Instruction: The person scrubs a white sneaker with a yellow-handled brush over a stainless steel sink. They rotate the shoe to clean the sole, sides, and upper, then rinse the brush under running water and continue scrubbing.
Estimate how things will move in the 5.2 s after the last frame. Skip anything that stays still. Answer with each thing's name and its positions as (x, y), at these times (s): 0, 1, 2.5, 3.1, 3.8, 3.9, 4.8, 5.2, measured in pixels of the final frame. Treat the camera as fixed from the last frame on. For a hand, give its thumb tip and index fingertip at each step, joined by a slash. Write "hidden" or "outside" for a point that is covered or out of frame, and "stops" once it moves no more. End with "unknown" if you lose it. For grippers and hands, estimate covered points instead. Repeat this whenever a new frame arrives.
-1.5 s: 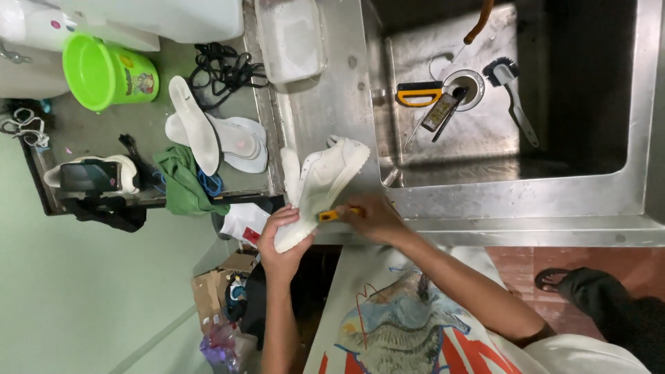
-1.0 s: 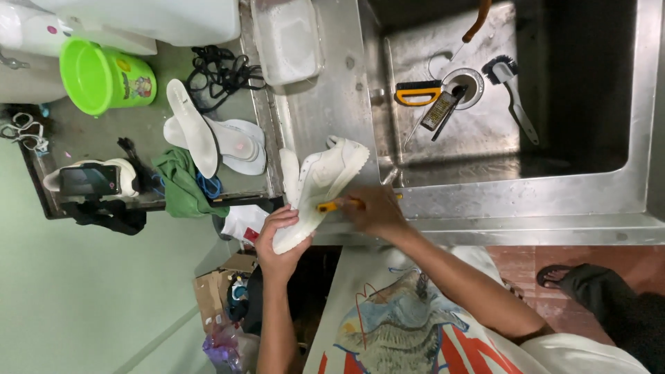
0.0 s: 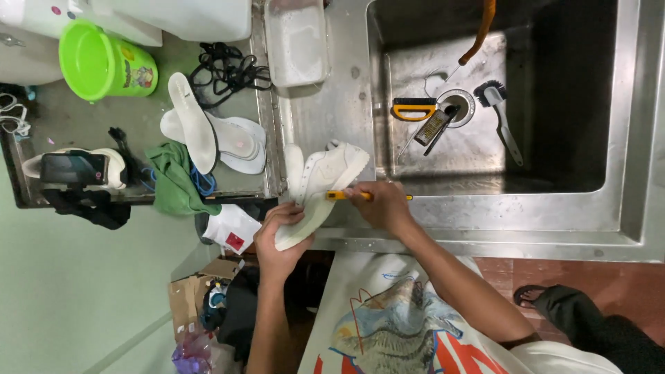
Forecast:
white sneaker: (321, 193) (316, 194) (330, 182) (337, 187) (333, 190) (331, 191) (328, 190) (325, 191)
yellow-handled wire brush: (367, 195) (370, 189) (379, 190) (373, 220) (384, 208) (377, 217) (381, 194) (370, 218)
left hand: (313, 229)/(302, 217) (306, 226)/(295, 217) (328, 219)/(315, 202) (347, 234)/(317, 188) (342, 224)/(305, 193) (339, 226)/(301, 193) (334, 227)/(298, 193) (332, 228)/(297, 199)
right hand: (347, 195)/(354, 203) (353, 191)/(354, 193) (363, 189)/(363, 193) (365, 222)/(354, 224) (367, 210)/(364, 211) (362, 218)/(359, 220) (366, 188)/(363, 200) (352, 214)/(347, 224)

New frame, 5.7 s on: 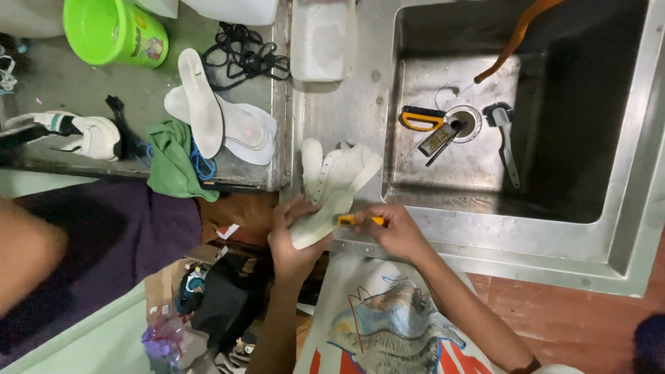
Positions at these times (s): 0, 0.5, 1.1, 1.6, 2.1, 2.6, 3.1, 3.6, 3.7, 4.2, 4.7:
white sneaker: (334, 192) (335, 193) (335, 190) (334, 189) (333, 192) (323, 189) (379, 161) (416, 157) (413, 159) (423, 169) (424, 163)
yellow-handled wire brush: (375, 220) (379, 210) (377, 212) (374, 220) (373, 226) (410, 177) (464, 177) (506, 207) (504, 206) (502, 218) (501, 222)
left hand: (334, 229)/(300, 199) (332, 228)/(302, 192) (328, 224)/(301, 186) (327, 225)/(299, 186) (327, 233)/(301, 189) (323, 222)/(293, 187) (339, 224)/(272, 133) (395, 194)/(292, 114) (381, 188)/(292, 118) (298, 142)/(304, 119) (378, 181)/(300, 109)
right hand: (358, 220)/(353, 229) (363, 212)/(360, 220) (362, 210)/(354, 216) (361, 215)/(355, 225) (352, 217)/(352, 232) (411, 170)/(401, 181) (483, 165)/(447, 163) (502, 202)/(482, 228) (500, 202)/(484, 228) (505, 213)/(488, 237) (500, 217)/(501, 185)

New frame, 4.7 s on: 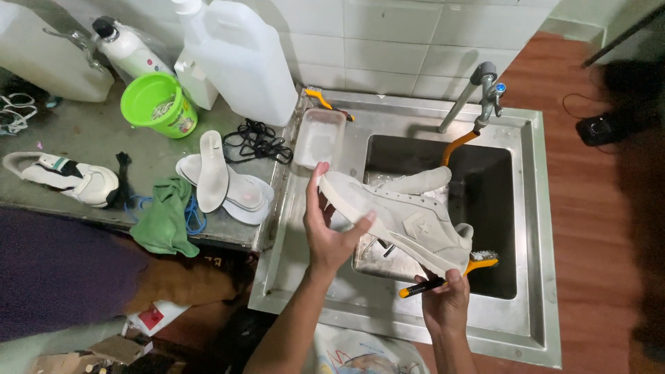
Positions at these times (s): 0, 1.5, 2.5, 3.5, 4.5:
white sneaker: (397, 218) (315, 276) (324, 265) (325, 263) (322, 259)
yellow-handled wire brush: (450, 276) (452, 287) (345, 249) (355, 246) (372, 208)
left hand: (372, 215)/(324, 165) (329, 290)/(313, 235) (327, 285)/(329, 225) (325, 281)/(336, 225) (324, 268)/(327, 212)
right hand: (449, 269)/(447, 251) (455, 293)/(458, 287) (347, 265)/(365, 255) (356, 255)/(380, 255) (368, 212)/(388, 210)

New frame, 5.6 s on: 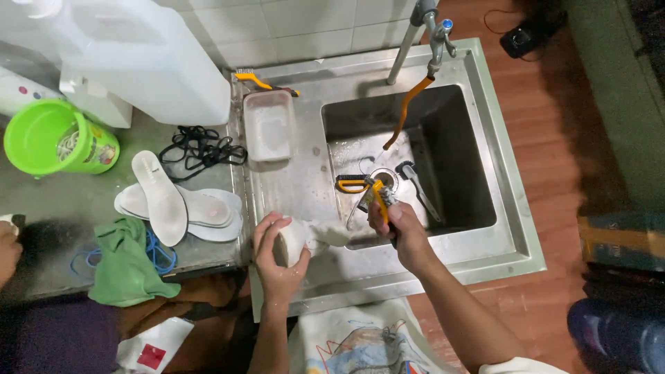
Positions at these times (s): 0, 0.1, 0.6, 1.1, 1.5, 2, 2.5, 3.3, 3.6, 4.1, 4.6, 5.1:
white sneaker: (303, 240) (303, 236) (286, 221) (302, 266) (297, 244) (301, 232) (313, 232) (332, 241) (332, 245) (338, 249) (333, 254) (330, 250)
yellow-handled wire brush: (386, 211) (385, 209) (319, 186) (298, 182) stops
yellow-handled wire brush: (264, 85) (264, 85) (264, 85) (255, 77) (262, 55) (373, 138) (400, 160) (395, 206) (386, 228) (401, 220) (402, 203) (399, 201)
left hand: (303, 247)/(290, 222) (303, 245)/(290, 219) (281, 231)/(255, 213) (261, 292)/(262, 280) (271, 271)/(268, 265) (300, 235)/(293, 206) (320, 241)/(301, 202) (338, 260)/(324, 200) (346, 267)/(329, 203) (350, 269)/(331, 206) (340, 269)/(327, 211) (339, 268)/(326, 209)
right hand: (392, 205)/(381, 228) (398, 204)/(385, 227) (310, 199)/(318, 182) (254, 87)/(247, 67) (255, 61)/(238, 45) (359, 161)/(355, 155) (374, 176)/(373, 157) (355, 234)/(376, 224) (350, 254)/(373, 244) (366, 246)/(399, 238) (369, 223)/(391, 217) (364, 219)/(378, 211)

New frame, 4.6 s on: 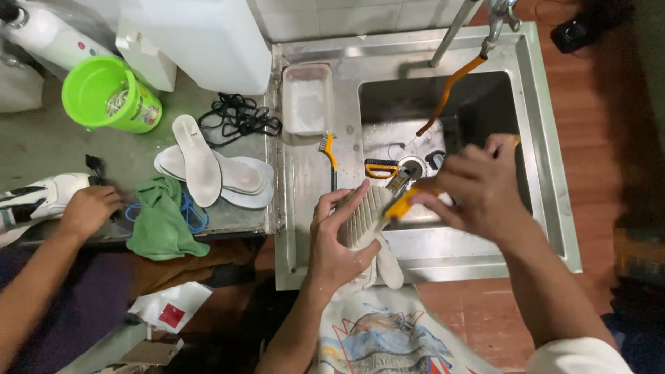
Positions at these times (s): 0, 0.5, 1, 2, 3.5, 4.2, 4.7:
white sneaker: (367, 228) (363, 224) (368, 221) (364, 224) (405, 200) (388, 181) (399, 175)
yellow-handled wire brush: (449, 179) (445, 176) (442, 202) (469, 159) (460, 186) (486, 168) (512, 204)
left hand: (372, 244)/(365, 184) (371, 242)/(364, 182) (374, 243)/(362, 182) (370, 234)/(355, 171) (337, 199)/(339, 186) (306, 207)/(322, 190) (342, 225)/(347, 197)
right hand: (412, 196)/(434, 193) (407, 192)/(420, 187) (397, 218)/(425, 216) (465, 144)/(452, 170) (468, 200)/(438, 175) (472, 172)/(466, 154) (451, 204)/(450, 195)

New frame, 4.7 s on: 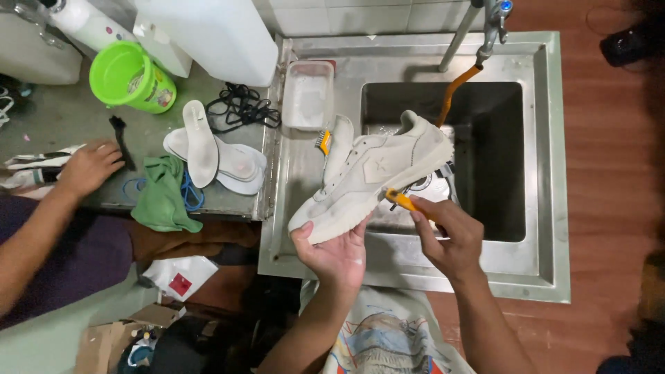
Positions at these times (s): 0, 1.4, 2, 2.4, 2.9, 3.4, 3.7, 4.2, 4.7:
white sneaker: (371, 177) (390, 174) (388, 173) (384, 171) (375, 175) stops
yellow-handled wire brush: (426, 215) (422, 222) (429, 216) (425, 212) (415, 214) (419, 209) (431, 199) (433, 195) (431, 204)
left hand: (305, 219)/(321, 192) (324, 215)/(336, 189) (327, 216)/(336, 189) (327, 220)/(333, 190) (325, 222)/(329, 191) (326, 222)/(329, 192) (330, 219)/(334, 193) stops
right hand: (411, 211)/(410, 201) (405, 218)/(410, 215) (409, 212)/(415, 207) (410, 212)/(417, 207) (401, 213)/(408, 210) (406, 208)/(413, 203) (417, 195)/(424, 192) (418, 194)/(427, 188) (417, 200)/(426, 196)

